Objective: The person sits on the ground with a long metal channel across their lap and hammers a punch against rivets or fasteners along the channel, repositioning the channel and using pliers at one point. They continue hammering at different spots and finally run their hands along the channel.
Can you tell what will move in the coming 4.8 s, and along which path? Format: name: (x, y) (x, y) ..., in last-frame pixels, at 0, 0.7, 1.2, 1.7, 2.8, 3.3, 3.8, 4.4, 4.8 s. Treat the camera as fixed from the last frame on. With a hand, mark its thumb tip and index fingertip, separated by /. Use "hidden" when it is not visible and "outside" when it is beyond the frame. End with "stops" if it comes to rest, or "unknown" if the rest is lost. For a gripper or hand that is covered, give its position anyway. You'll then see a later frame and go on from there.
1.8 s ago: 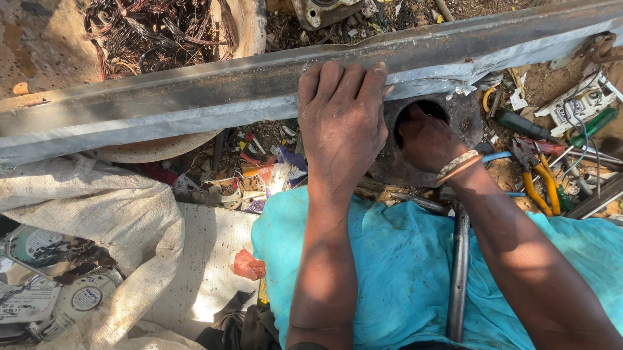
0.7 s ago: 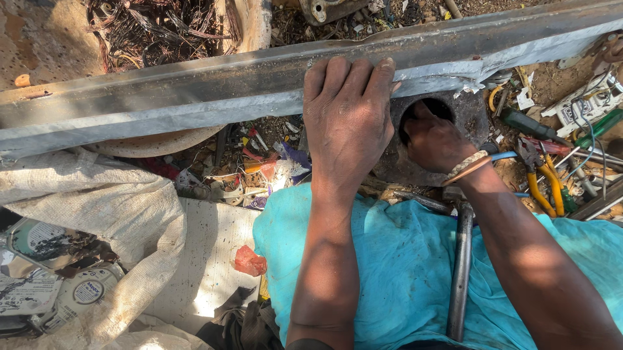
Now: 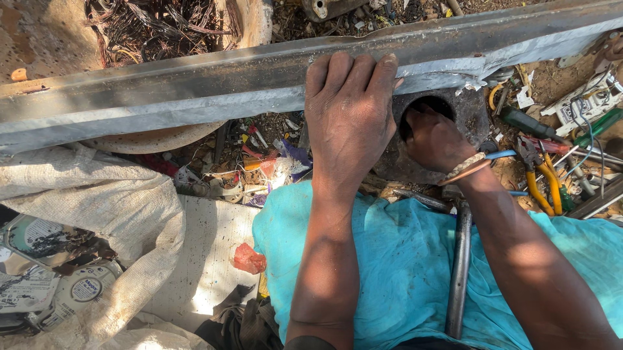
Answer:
long grey metal channel: (311, 74) (296, 71) (314, 73) (446, 91) stops
dark rag: (243, 324) (243, 324) (243, 324) (243, 324) (309, 331) outside outside (246, 325) (221, 342)
white woven sack of hard drive scrap: (78, 251) (78, 251) (78, 251) (78, 251) (78, 251) (78, 251) (78, 251) (78, 251) (21, 225)
left hand: (397, 81)/(390, 60) (381, 76)/(392, 55) (397, 79)/(396, 60) (298, 224)/(285, 208) outside outside outside (162, 320)/(154, 291) (99, 296)/(144, 279)
right hand: (409, 133)/(406, 115) (428, 263)/(442, 224) (383, 254)/(383, 233) (450, 273)/(461, 259) outside outside outside outside (154, 192)/(185, 167)

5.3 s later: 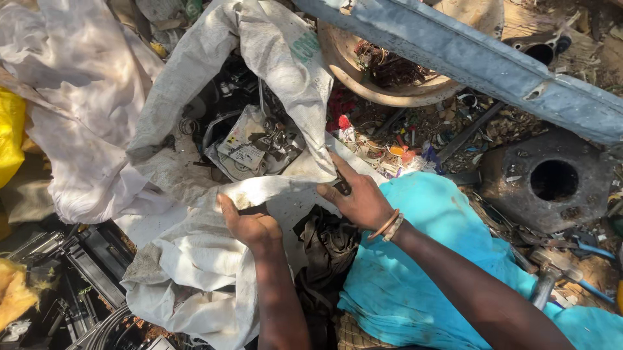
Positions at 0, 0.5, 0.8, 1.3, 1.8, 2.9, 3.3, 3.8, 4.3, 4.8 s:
long grey metal channel: (482, 63) (482, 63) (501, 96) (543, 174) (528, 166) (503, 160) (494, 157) (493, 164) (492, 161) (490, 169)
steel-handled hammer: (544, 285) (544, 285) (544, 285) (544, 285) (544, 285) outside outside outside outside outside
white woven sack of hard drive scrap: (238, 122) (246, 134) stops
left hand: (219, 198)/(236, 180) (388, 231)/(385, 215) (409, 230)/(402, 212) (460, 190)/(483, 169) (426, 169)/(438, 158) (502, 156)/(524, 122) (488, 154)/(519, 121) (501, 152)/(529, 120) (486, 159)/(526, 121) (486, 155)/(527, 120)
right hand: (315, 186)/(329, 144) (568, 135)/outside (581, 154)/(612, 133) (548, 223)/(578, 214) outside (545, 298)/(539, 284) (575, 249)/(619, 227) outside outside (556, 253)/(559, 259)

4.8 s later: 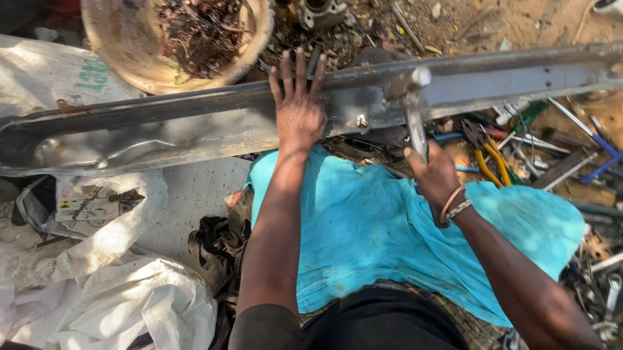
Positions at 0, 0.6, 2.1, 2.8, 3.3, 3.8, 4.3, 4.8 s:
long grey metal channel: (321, 109) (322, 103) (334, 69) (318, 48) (287, 66) (289, 81) (281, 99) (281, 100)
steel-handled hammer: (419, 141) (432, 136) (414, 222) (404, 223) stops
left hand: (314, 98)/(320, 53) (316, 101)/(321, 56) (323, 102)/(329, 96) (330, 73)/(337, 69) (349, 72)/(350, 74) (335, 101)/(336, 94) (267, 136)/(270, 123) (271, 144)/(272, 122)
right hand: (403, 154)/(410, 157) (417, 149)/(425, 158) (402, 224)/(409, 206) (369, 105)/(375, 104) (401, 163)/(415, 143) (370, 201)/(368, 188) (416, 136)/(408, 132) (387, 113)/(394, 93)

